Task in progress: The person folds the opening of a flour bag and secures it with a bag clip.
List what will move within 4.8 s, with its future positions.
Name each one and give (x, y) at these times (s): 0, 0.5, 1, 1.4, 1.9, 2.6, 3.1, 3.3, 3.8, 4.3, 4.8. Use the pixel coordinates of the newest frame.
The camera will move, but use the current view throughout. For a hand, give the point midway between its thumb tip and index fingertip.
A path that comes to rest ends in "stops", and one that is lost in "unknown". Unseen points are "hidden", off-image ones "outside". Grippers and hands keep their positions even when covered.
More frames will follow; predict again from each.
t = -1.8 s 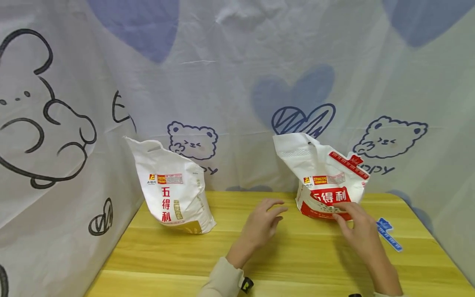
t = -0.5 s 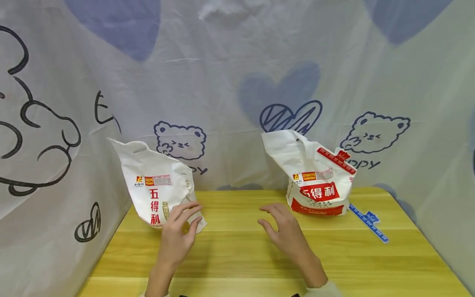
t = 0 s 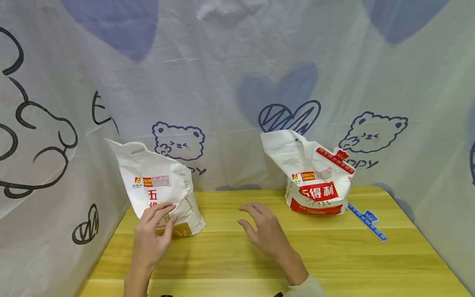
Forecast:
left hand: (178, 209) (164, 209) (156, 208) (152, 209) (147, 212) (157, 212) stops
right hand: (237, 213) (212, 214) (192, 215) (181, 216) (170, 215) (171, 213) stops

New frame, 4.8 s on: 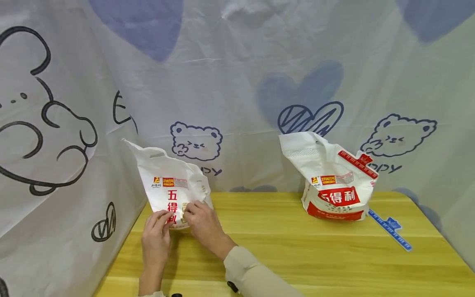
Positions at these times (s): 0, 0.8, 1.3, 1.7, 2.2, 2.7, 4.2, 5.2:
white and gold flour bag: (177, 191) (177, 193) (181, 193) (190, 193) (202, 193) (215, 196) (261, 204) (270, 203)
left hand: (175, 214) (175, 216) (181, 217) (190, 218) (201, 219) (213, 221) (259, 233) (269, 234)
right hand: (189, 211) (188, 213) (193, 216) (204, 215) (219, 215) (230, 218) (278, 227) (288, 228)

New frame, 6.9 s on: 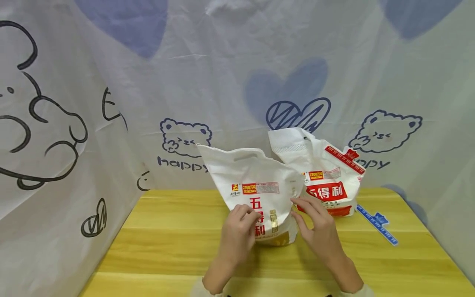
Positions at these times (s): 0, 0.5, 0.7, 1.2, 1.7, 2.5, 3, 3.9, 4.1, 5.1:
left hand: (256, 215) (261, 190) (262, 177) (265, 155) (262, 155) (258, 153) (258, 156) (263, 164) (261, 159) (256, 161)
right hand: (286, 205) (294, 189) (296, 186) (294, 180) (288, 181) (291, 178) (291, 180) (290, 186) (289, 187) (284, 182)

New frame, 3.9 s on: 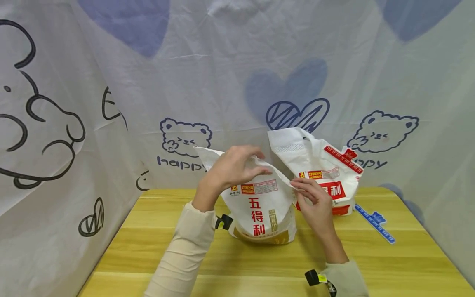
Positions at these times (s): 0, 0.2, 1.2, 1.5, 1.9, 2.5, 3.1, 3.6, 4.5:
left hand: (264, 163) (261, 158) (256, 161) (251, 160) (252, 160) (250, 162) stops
right hand: (290, 186) (289, 186) (284, 182) (284, 182) (285, 183) (287, 184) (287, 184) (311, 187) (355, 197)

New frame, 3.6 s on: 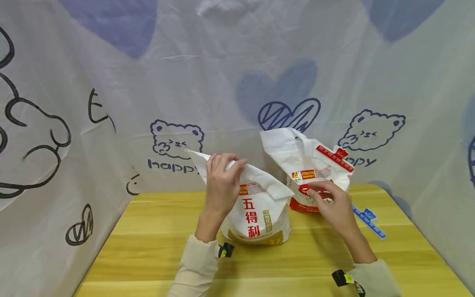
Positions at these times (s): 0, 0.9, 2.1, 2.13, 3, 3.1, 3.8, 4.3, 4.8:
blue bag clip: (367, 219) (367, 219) (361, 218) (361, 217) (362, 216) (362, 216) (369, 224) (375, 220) (379, 214)
right hand: (304, 186) (347, 195) (356, 205) (356, 205) (358, 210) (359, 210) (365, 211) (372, 206) (379, 202)

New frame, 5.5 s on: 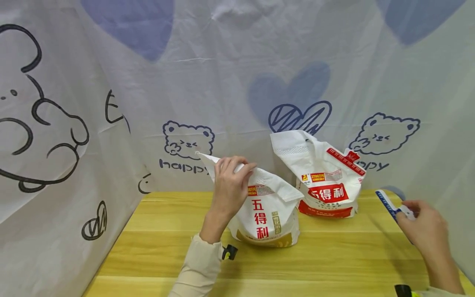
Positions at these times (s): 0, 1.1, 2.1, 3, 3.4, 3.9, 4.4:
blue bag clip: (396, 213) (372, 203) (350, 196) (330, 191) (320, 188) (311, 183) (299, 182)
right hand: (395, 204) (371, 196) (353, 188) (333, 181) (322, 177) (312, 172) (302, 172)

